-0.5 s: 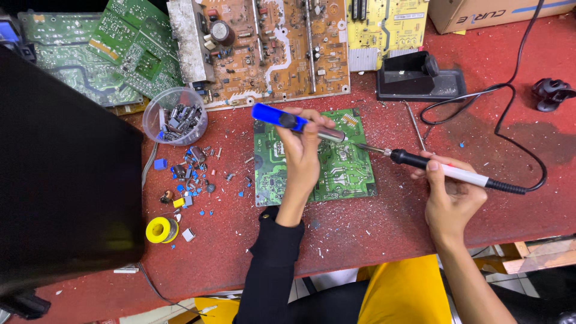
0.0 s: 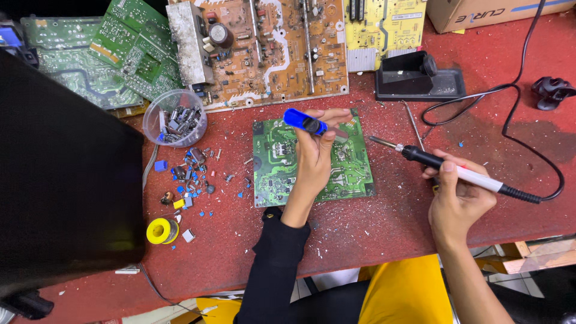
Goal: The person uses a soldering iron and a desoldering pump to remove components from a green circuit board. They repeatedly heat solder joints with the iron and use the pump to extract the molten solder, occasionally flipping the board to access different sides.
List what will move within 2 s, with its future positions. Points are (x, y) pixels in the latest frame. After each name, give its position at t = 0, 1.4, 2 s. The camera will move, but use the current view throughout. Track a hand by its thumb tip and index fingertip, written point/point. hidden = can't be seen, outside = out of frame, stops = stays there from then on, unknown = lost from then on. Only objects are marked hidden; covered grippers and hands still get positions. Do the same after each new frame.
blue desoldering pump: (314, 127) (216, 128) (207, 124)
black and white soldering iron: (449, 167) (433, 168) (412, 136)
left hand: (328, 130)/(324, 117) (222, 145)/(233, 130) (209, 134)/(206, 147)
right hand: (451, 161)/(453, 163) (429, 163)/(429, 162) (398, 142)/(393, 132)

